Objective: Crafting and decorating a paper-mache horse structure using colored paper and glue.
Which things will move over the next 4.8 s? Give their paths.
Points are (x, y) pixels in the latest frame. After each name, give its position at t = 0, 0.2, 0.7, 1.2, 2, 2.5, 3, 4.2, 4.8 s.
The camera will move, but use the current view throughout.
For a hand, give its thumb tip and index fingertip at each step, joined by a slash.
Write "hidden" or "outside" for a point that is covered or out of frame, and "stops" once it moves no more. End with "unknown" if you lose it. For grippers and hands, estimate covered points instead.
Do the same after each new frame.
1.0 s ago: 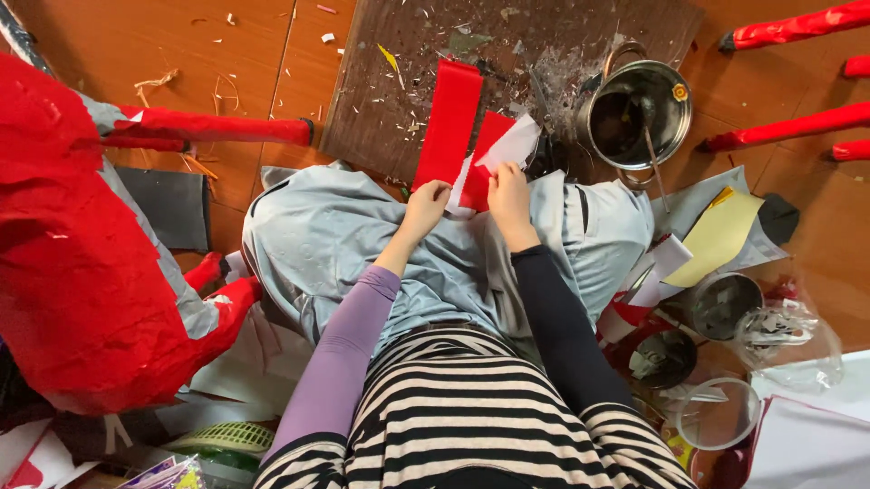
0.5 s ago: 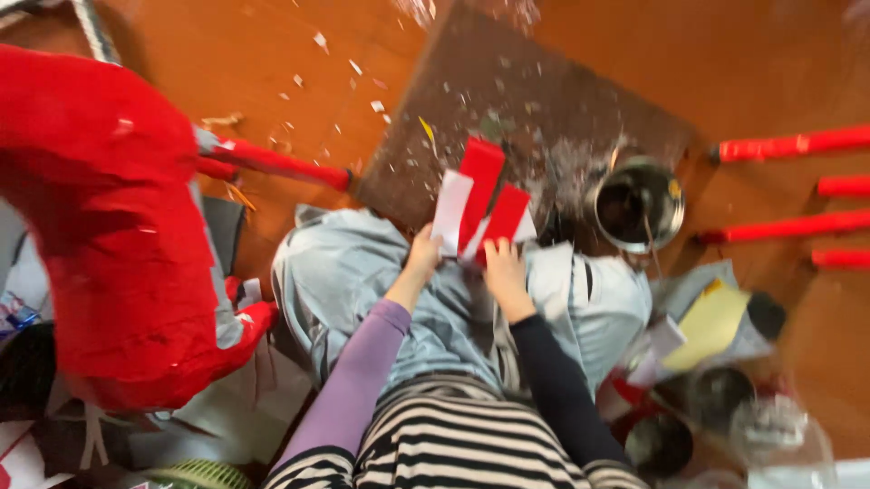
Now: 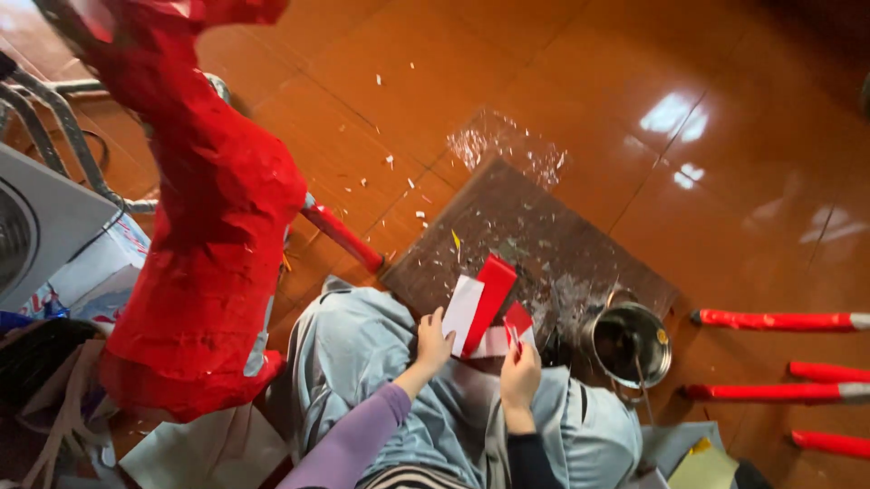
bunch of red and white paper strips: (478, 323) (475, 315) (455, 338) (463, 338) (470, 340) (471, 332) (475, 333) (472, 341) (464, 332)
left hand: (457, 329)/(442, 307) (467, 320)/(480, 331) (459, 333)/(470, 333) (467, 340)/(471, 332) (461, 333)/(469, 329) (470, 338)/(470, 324) (469, 330)/(474, 322) (474, 341)/(477, 329) (473, 343)/(472, 323)
right hand: (512, 342)/(517, 340) (486, 353)/(489, 346) (482, 358)/(477, 347) (469, 356)/(469, 358) (484, 354)/(480, 363) (477, 353)/(478, 357) (481, 351)/(476, 357) (492, 356)/(488, 353) (475, 350)/(478, 342)

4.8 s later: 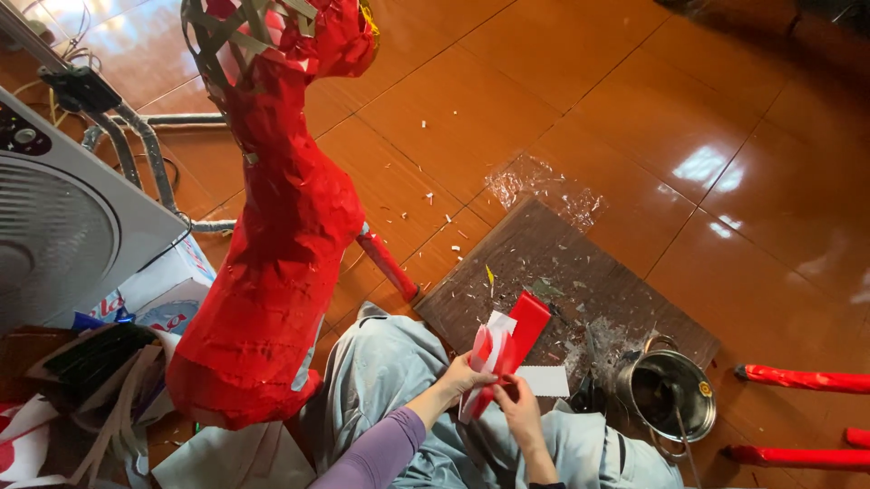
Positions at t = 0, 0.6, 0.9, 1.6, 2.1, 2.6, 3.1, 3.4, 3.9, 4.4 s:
bunch of red and white paper strips: (487, 364) (496, 376) (508, 373) (498, 373) (499, 368) (490, 376) (488, 373) (490, 373) (502, 359) (493, 355)
left hand: (496, 376)/(495, 356) (501, 383)/(499, 371) (492, 371)/(491, 357) (492, 377)/(496, 363) (482, 355)/(496, 359) (496, 365)/(505, 366) (488, 359)/(500, 370) (494, 366)/(502, 371) (484, 353)/(471, 335) (491, 364)/(485, 355)
right hand: (498, 384)/(501, 376) (509, 389)/(510, 386) (535, 391)/(537, 383) (513, 384)/(513, 370) (519, 377)/(515, 369) (496, 386)/(497, 364) (491, 390)/(488, 380) (490, 388)/(488, 378) (498, 373)/(508, 359) (490, 370)/(504, 353)

